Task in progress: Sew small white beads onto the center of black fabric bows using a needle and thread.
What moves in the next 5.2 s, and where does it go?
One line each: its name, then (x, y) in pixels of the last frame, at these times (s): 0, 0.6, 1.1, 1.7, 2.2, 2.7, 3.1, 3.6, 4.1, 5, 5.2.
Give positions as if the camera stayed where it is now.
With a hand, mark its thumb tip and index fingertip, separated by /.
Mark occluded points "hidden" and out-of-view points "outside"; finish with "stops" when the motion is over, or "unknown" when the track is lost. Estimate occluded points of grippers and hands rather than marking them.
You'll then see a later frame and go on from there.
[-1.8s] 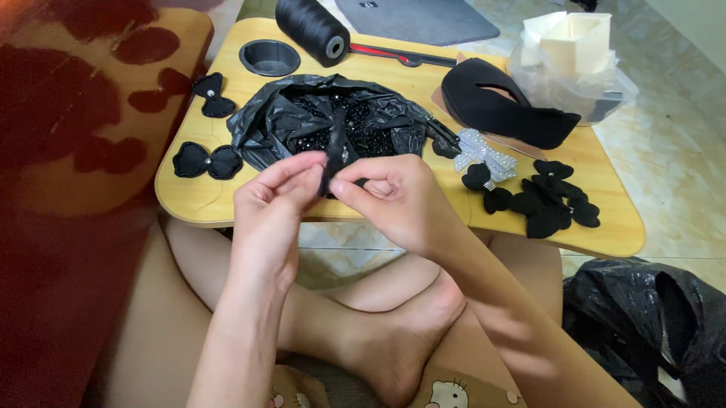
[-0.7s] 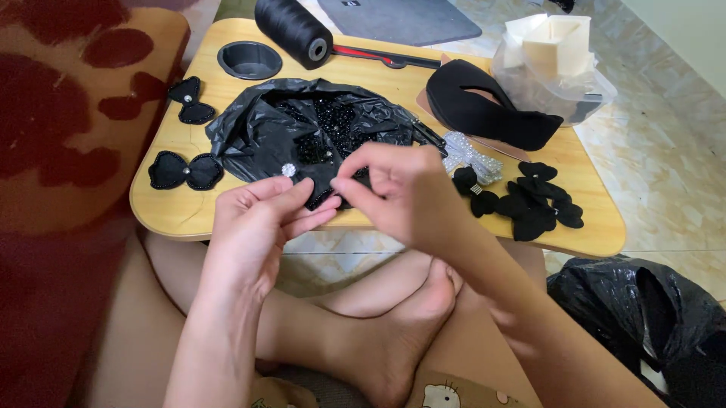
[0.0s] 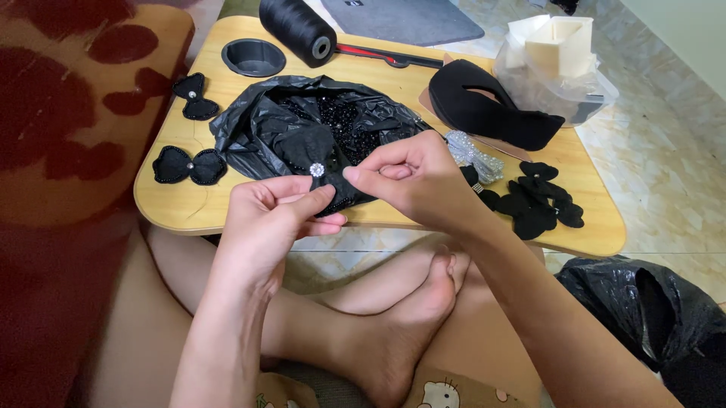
black fabric bow with rhinestone center: (316, 170) (322, 155) (321, 153) (243, 152) (172, 154) (160, 154) (215, 142) (244, 149) (250, 155) (256, 153) (256, 153)
threaded sewing needle: (344, 169) (347, 162) (349, 159) (407, 141) hidden hidden hidden (301, 166) (304, 167) hidden hidden
left hand: (326, 190)/(321, 193) (351, 199)/(339, 180) (347, 190)/(334, 176) (259, 187)/(239, 174) (191, 190)/(174, 186) (187, 189)/(173, 183) (257, 168)/(248, 159) (284, 171)/(274, 158) (293, 164)/(272, 153) (299, 165)/(280, 156) (299, 167)/(282, 158)
right hand: (363, 181)/(355, 188) (360, 172)/(355, 172) (362, 169)/(359, 167) (412, 147)/(418, 148) (514, 118)/(515, 126) (556, 112)/(539, 123) (349, 139)/(349, 163) (303, 177)/(307, 193) (307, 181)/(301, 198) stops

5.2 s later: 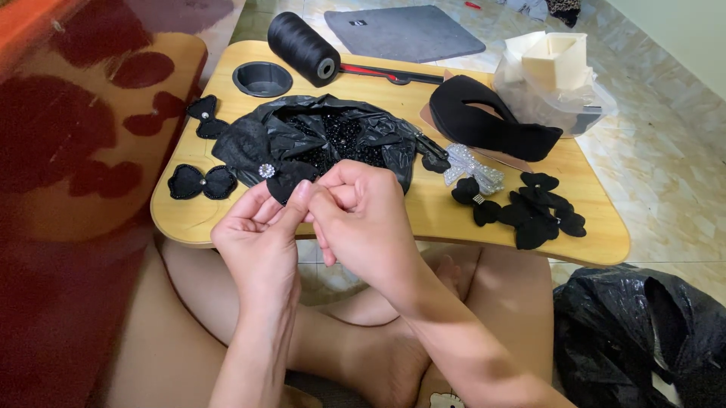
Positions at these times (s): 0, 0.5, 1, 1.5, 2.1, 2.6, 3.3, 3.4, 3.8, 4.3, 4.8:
black fabric bow with rhinestone center: (267, 171) (272, 173) (283, 187) (179, 166) (186, 166) (235, 161) (277, 206) (279, 211) (286, 211) stops
threaded sewing needle: hidden hidden hidden hidden hidden hidden hidden hidden (327, 183) (327, 195) (338, 197)
left hand: (307, 183)/(291, 175) (311, 187)/(294, 176) (322, 204)/(311, 187) (204, 183)/(211, 172) (213, 187)/(215, 182) (266, 181)/(269, 175) (279, 180)/(288, 187) (285, 186)/(294, 194) (308, 203)/(306, 201) (304, 194)/(300, 190) (317, 198)/(309, 194)
right hand: (315, 195)/(304, 212) (307, 189)/(309, 206) (324, 172)/(315, 180) (454, 123)/(472, 141) (486, 123)/(480, 124) (285, 203)/(283, 190) (323, 179)/(318, 184) (323, 181)/(318, 186) (332, 183)/(326, 189) (331, 201)/(326, 205) (347, 194)/(337, 195)

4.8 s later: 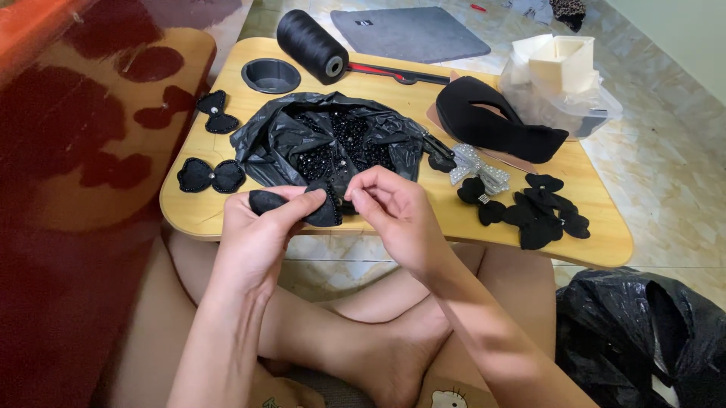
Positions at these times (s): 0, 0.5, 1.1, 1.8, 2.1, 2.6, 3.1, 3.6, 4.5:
right hand: (355, 192)/(345, 193) (350, 193)/(344, 196) (347, 194)/(341, 196) (341, 193)/(337, 189) (340, 197)/(337, 182) (342, 195)/(338, 184) stops

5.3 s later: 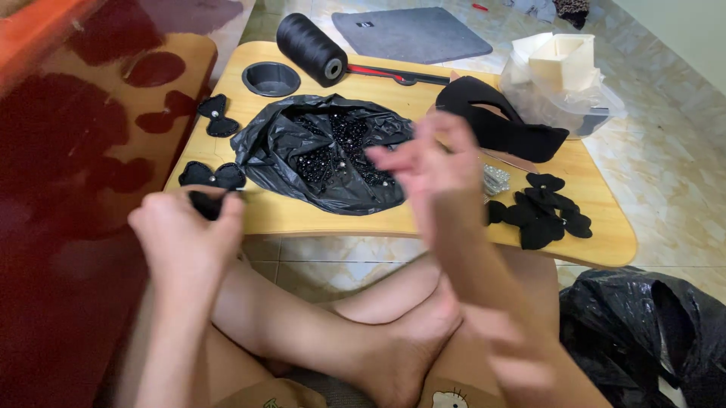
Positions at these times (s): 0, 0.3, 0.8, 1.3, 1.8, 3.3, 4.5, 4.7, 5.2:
black fabric bow with rhinestone center: (212, 204) (167, 207) (163, 205) (217, 202) (256, 208) (280, 211) (245, 192) (298, 199) (307, 164)
left hand: (227, 200)/(225, 197) (181, 200)/(163, 199) (175, 198)/(165, 185) (236, 192)/(231, 189) (284, 196)/(275, 191) (306, 204)/(298, 198) (242, 206)/(243, 178) (280, 218)/(275, 165) (274, 180)/(287, 183)
right hand: (427, 123)/(425, 120) (510, 127)/(501, 128) (525, 136)/(516, 142) (391, 180)/(380, 166) (320, 220)/(308, 217) (323, 202)/(323, 204) (396, 176)/(391, 158) (315, 210)/(307, 185) (326, 195)/(320, 187)

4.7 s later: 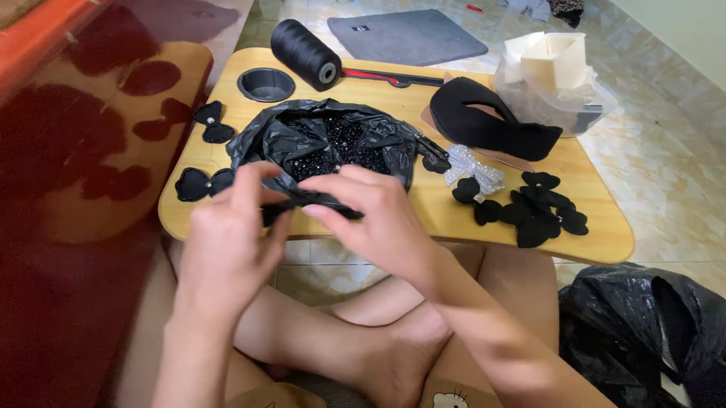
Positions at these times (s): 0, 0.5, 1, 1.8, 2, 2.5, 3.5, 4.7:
black fabric bow with rhinestone center: (297, 203) (306, 169) (288, 170) (330, 135) (332, 135) (325, 138) (326, 134) (326, 120)
left hand: (279, 222)/(274, 170) (274, 184)/(286, 187) (310, 202)/(308, 193) (335, 162)/(332, 154) (336, 160)/(331, 154) (326, 160)/(325, 158) (329, 158)/(327, 156) (320, 139)/(322, 146)
right hand: (314, 213)/(306, 188) (325, 199)/(319, 191) (325, 202)/(319, 188) (387, 129)/(379, 124) (386, 151)/(403, 174) (388, 155)/(404, 176) (388, 156)/(402, 179) (392, 147)/(405, 174)

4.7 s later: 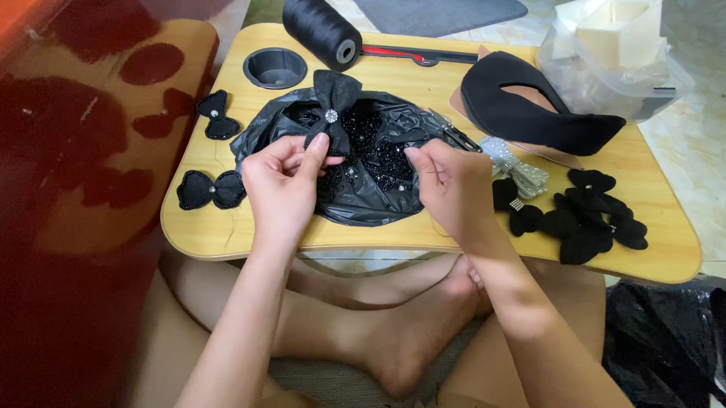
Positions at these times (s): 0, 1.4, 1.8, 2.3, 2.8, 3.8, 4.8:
black fabric bow with rhinestone center: (331, 116) (194, 157) stops
threaded sewing needle: (407, 147) hidden hidden hidden (353, 196) (353, 185) (350, 197)
left hand: (325, 138)/(327, 146) (266, 151)/(274, 147) (379, 182)/(395, 234) (315, 179)/(307, 187) (315, 193)/(314, 186) stops
right hand: (410, 147)/(424, 178) (420, 160)/(408, 156) (396, 160)/(376, 152) (372, 183)/(372, 176) (362, 205)/(360, 201) (365, 194)/(359, 192) (354, 203)/(343, 194)

